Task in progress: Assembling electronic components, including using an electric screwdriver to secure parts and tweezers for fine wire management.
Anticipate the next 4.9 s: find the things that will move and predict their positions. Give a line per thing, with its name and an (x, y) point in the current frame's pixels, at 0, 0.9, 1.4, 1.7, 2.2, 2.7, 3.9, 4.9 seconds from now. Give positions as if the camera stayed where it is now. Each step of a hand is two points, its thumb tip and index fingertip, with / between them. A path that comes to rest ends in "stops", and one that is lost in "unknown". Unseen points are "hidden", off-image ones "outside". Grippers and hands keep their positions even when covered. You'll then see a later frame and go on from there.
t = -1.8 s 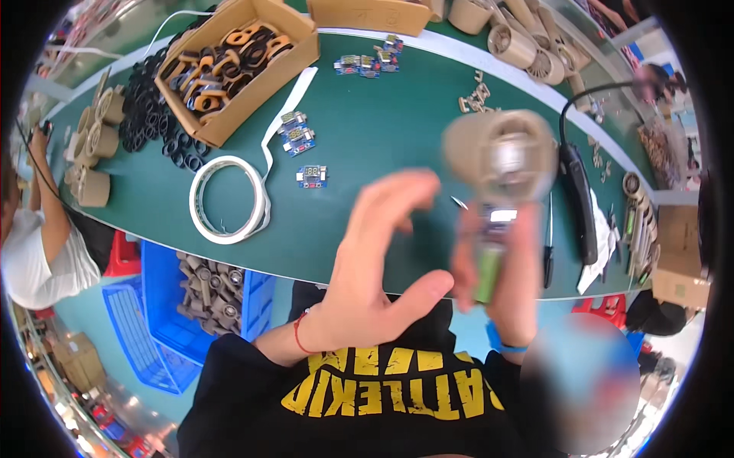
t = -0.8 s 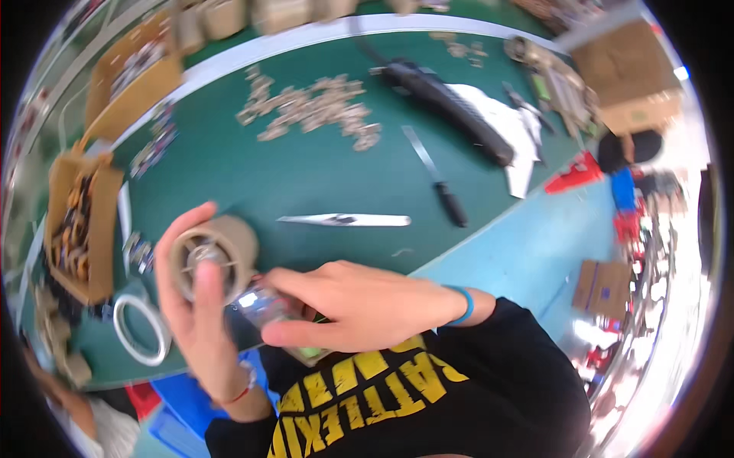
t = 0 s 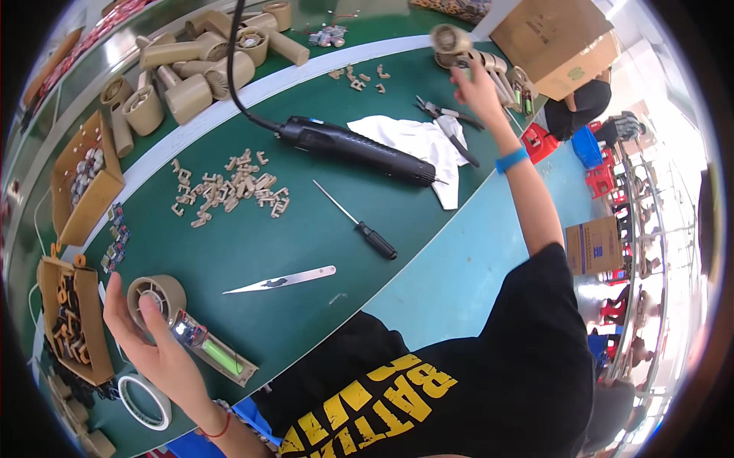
beige handheld fan with exposed green battery: (183, 324) (185, 309) stops
beige handheld fan with exposed green battery: (456, 52) (209, 354) (217, 371) (221, 365) (498, 343) (478, 378) (251, 320) (259, 306)
black corded electric screwdriver: (358, 149) (358, 149) (358, 149) (358, 149) (358, 149) (358, 149) (358, 149) (435, 176)
left hand: (144, 301)/(120, 275) (100, 309)/(152, 243) (99, 314)/(132, 257) (100, 323)/(135, 269) (114, 398)/(106, 318) (210, 331)/(180, 294) (275, 342)/(220, 297) (285, 334)/(236, 288)
right hand: (456, 70)/(464, 70) (251, 340)/(232, 384) (251, 372)/(242, 399) (252, 358)/(249, 399) (507, 421)/(436, 409) (501, 426)/(426, 420) (352, 197)/(348, 179) (502, 75)/(434, 131)

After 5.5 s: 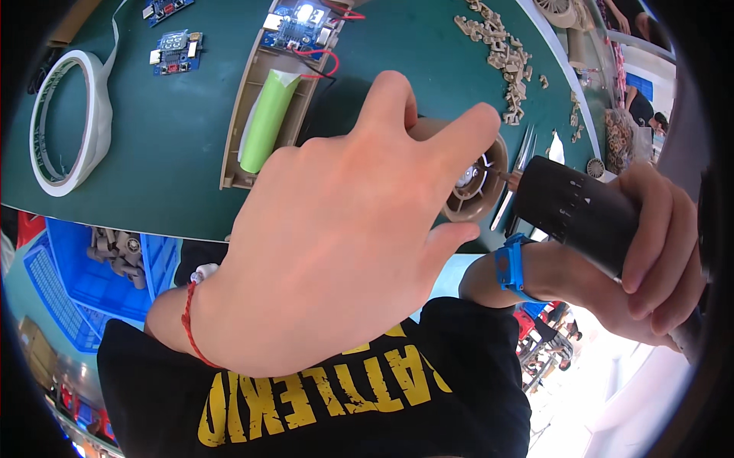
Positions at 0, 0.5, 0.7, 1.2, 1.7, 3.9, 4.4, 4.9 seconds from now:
beige handheld fan with exposed green battery: (461, 174) (468, 183) (470, 187) (454, 155) (449, 153) hidden hidden hidden
black corded electric screwdriver: (614, 235) (611, 233) (610, 236) (627, 243) (627, 234) (619, 266) (616, 266) (600, 225)

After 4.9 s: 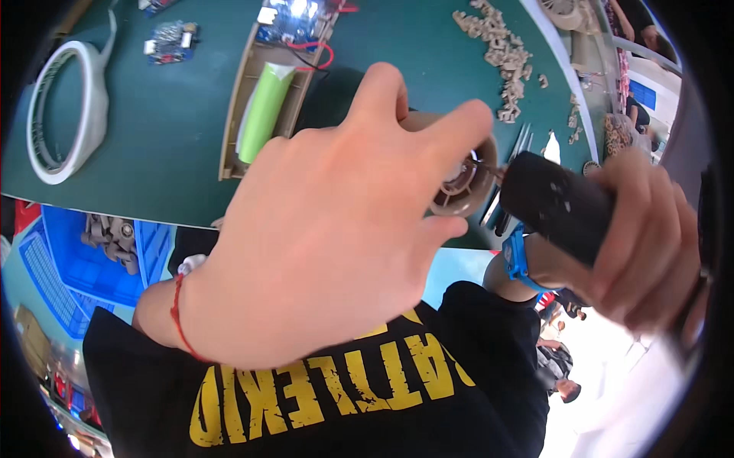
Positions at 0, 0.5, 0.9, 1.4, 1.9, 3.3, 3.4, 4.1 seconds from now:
beige handheld fan with exposed green battery: hidden (454, 170) (451, 172) (455, 167) (455, 170) (432, 163) (441, 165) hidden
black corded electric screwdriver: (596, 229) (605, 263) (601, 266) (593, 260) (595, 246) (669, 201) (677, 201) (585, 153)
right hand: (605, 393)/(621, 391) (637, 369)/(662, 352) (626, 375)/(652, 367) (624, 385)/(632, 384) (626, 355)/(639, 350) (674, 226)/(623, 163) (678, 227)/(630, 161) (625, 157)/(567, 128)

